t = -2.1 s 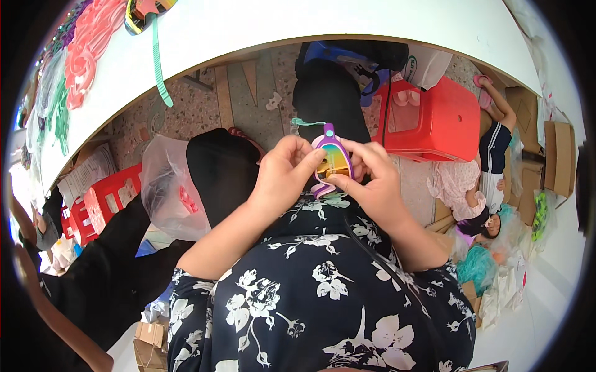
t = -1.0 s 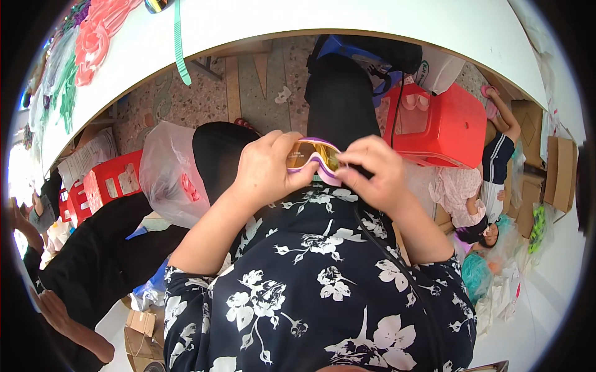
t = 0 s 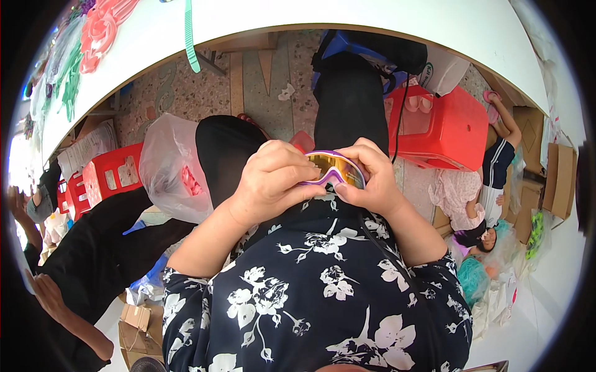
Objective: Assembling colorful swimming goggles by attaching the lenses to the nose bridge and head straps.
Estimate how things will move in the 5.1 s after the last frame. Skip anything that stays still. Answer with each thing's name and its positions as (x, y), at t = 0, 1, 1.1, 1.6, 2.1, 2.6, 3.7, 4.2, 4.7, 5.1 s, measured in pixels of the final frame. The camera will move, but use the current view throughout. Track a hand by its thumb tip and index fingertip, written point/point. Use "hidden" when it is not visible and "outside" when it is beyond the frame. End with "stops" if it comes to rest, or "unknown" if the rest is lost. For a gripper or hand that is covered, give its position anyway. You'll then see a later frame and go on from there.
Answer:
purple and pink goggles with green strap: (331, 170) (337, 170) (337, 170) (326, 172) (323, 183) (331, 178) (370, 183) (492, 12) (486, 11) outside
left hand: (320, 192)/(314, 173) (327, 163)/(323, 152) (327, 161)/(324, 151) (317, 187)/(317, 150) (319, 207)/(314, 163) (323, 186)/(321, 156) (349, 172)/(394, 143) (310, 128)/(309, 93) (291, 138)/(286, 120) (290, 129)/(288, 117)
right hand: (335, 188)/(339, 158) (332, 183)/(334, 154) (332, 182)/(334, 153) (335, 188)/(337, 157) (339, 201)/(334, 165) (330, 184)/(342, 159) (368, 119)/(358, 106) (516, 32)/(514, 28) (501, 22)/(507, 25) outside

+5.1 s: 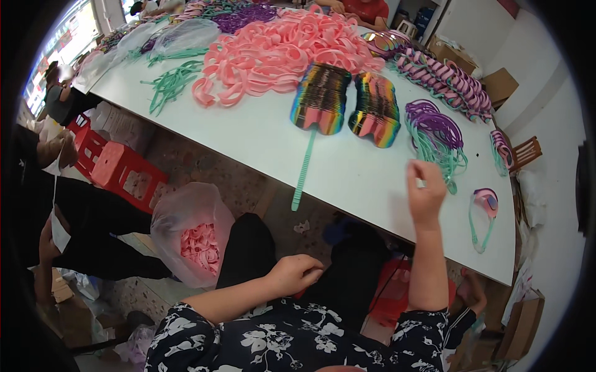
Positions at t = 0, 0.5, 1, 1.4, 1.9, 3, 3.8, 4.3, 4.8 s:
pink goggle gasket: hidden (222, 96) (235, 127) (275, 249) (302, 271) (305, 284) (294, 285) (292, 284) (285, 285)
rainbow mirrored lens: (316, 119) (319, 119) (315, 125) (294, 262) (313, 276) (311, 284) (292, 281) (290, 282) (282, 282)
left hand: (316, 272)/(319, 263) (221, 115)/(226, 102) (228, 123)/(235, 120) (266, 233)/(275, 238) (298, 252)/(300, 259) (293, 283)/(303, 265) (293, 301)/(298, 261) (289, 302)/(294, 263) (284, 304)/(290, 265)
right hand: (415, 168)/(417, 165) (325, 128)/(328, 107) (327, 141)/(336, 124) (304, 277)/(313, 258) (320, 289)/(333, 274) (317, 298)/(326, 283) (302, 298)/(314, 285) (301, 299)/(310, 285) (295, 299)/(303, 284)

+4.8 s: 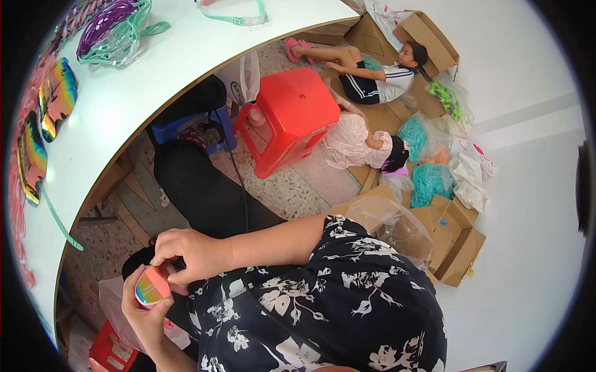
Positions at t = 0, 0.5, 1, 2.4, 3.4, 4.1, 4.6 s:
pink goggle gasket: (155, 286) (169, 282) (173, 275) (170, 263) (173, 255) (180, 271) (178, 270)
rainbow mirrored lens: (153, 286) (168, 280) (173, 273) (170, 261) (173, 252) (178, 268) (178, 267)
left hand: (173, 297)/(141, 267) (172, 303)/(148, 262) (186, 295)/(159, 256) (161, 280)/(143, 248) (170, 274)/(152, 239) (187, 290)/(166, 250) (183, 288)/(163, 250)
right hand: (174, 280)/(158, 266) (168, 275)/(151, 259) (177, 253)/(165, 250) (224, 141)/(224, 124) (232, 146)/(230, 138) (193, 252)/(176, 245) (195, 251)/(186, 246)

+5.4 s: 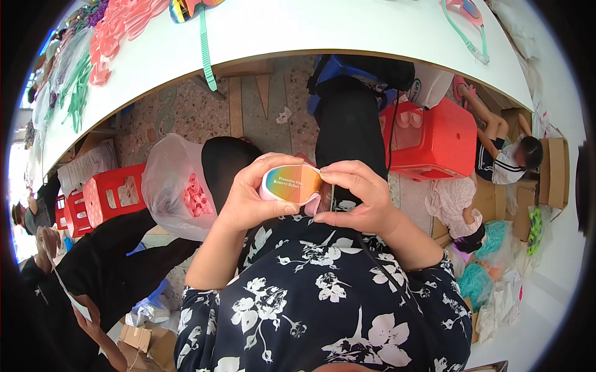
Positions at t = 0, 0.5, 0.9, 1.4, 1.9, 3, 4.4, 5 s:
pink goggle gasket: (296, 189) (293, 190) (294, 193) (301, 194) (312, 188) (310, 178) (317, 158) (329, 165)
rainbow mirrored lens: (296, 185) (292, 188) (293, 192) (305, 194) (321, 192) (306, 173) (317, 154) (328, 159)
left hand: (300, 214)/(299, 164) (294, 219)/(296, 164) (295, 219)/(299, 169) (303, 209)/(304, 165) (305, 203)/(302, 166) (283, 176)/(277, 154) (310, 164)/(292, 144) (329, 183)/(301, 150)
right hand: (319, 217)/(324, 176) (316, 217)/(318, 179) (318, 219)/(318, 180) (319, 216)/(315, 177) (334, 165)/(314, 167) (353, 170)/(329, 161) (346, 161)/(335, 160) (329, 177)/(327, 156)

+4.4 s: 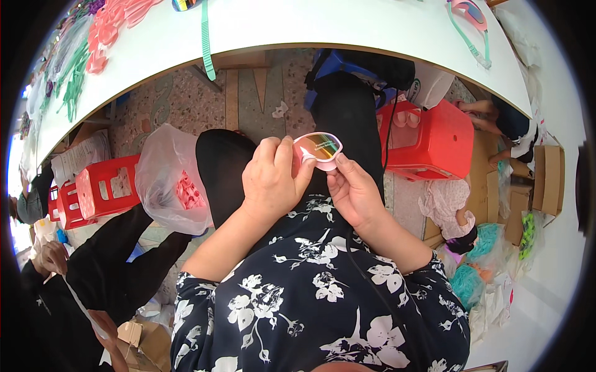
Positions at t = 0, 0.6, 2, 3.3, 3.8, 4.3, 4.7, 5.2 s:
pink goggle gasket: (315, 153) (327, 161) (325, 179) (303, 182) (309, 144) (292, 142) (296, 154) (275, 147)
rainbow mirrored lens: (315, 149) (326, 154) (328, 178) (306, 180) (318, 135) (300, 135) (305, 146) (280, 140)
left hand: (308, 159)/(290, 138) (326, 179)/(299, 145) (316, 186)/(309, 158) (278, 161)/(282, 154) (319, 157)/(321, 131) (315, 149)/(315, 138) (315, 165)/(318, 149) (294, 153)/(296, 144)
right hand: (344, 158)/(333, 156) (326, 173)/(325, 152) (328, 198)/(323, 156) (308, 190)/(316, 165) (327, 164)/(340, 134) (316, 167)/(333, 130) (303, 166)/(308, 138) outside

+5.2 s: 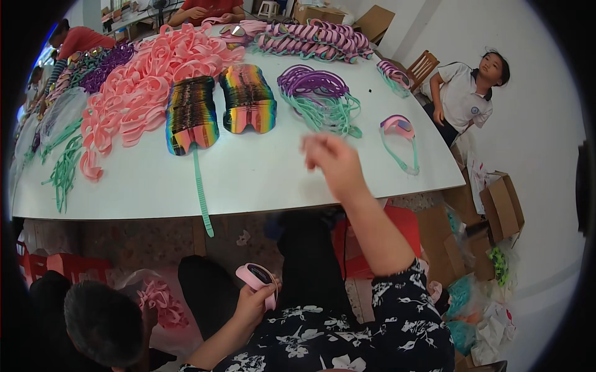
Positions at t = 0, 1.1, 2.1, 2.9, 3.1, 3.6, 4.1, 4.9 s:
pink goggle gasket: (257, 281) (240, 285) (273, 290) (266, 275) (294, 274) (313, 286) (317, 287) (320, 291)
rainbow mirrored lens: (261, 275) (245, 280) (283, 283) (268, 271) (301, 281) (315, 286) (319, 286) (320, 289)
purple goggle frame with green strap: hidden (371, 135) (282, 284) (268, 270) (301, 282) (315, 284) (320, 283) (321, 285)
left hand: (274, 285)/(274, 277) (256, 288)/(253, 273) (296, 295)/(292, 281) (284, 303)/(282, 293) (274, 299)/(271, 284) (316, 280)/(309, 261) (317, 282)/(316, 263) (311, 283)/(312, 278)
right hand: (306, 149)/(302, 141) (384, 154)/(374, 149) (304, 284)/(299, 272) (299, 276)/(300, 268) (316, 271)/(313, 260) (316, 257)/(313, 245) (332, 284)/(333, 275) (326, 284)/(323, 270)

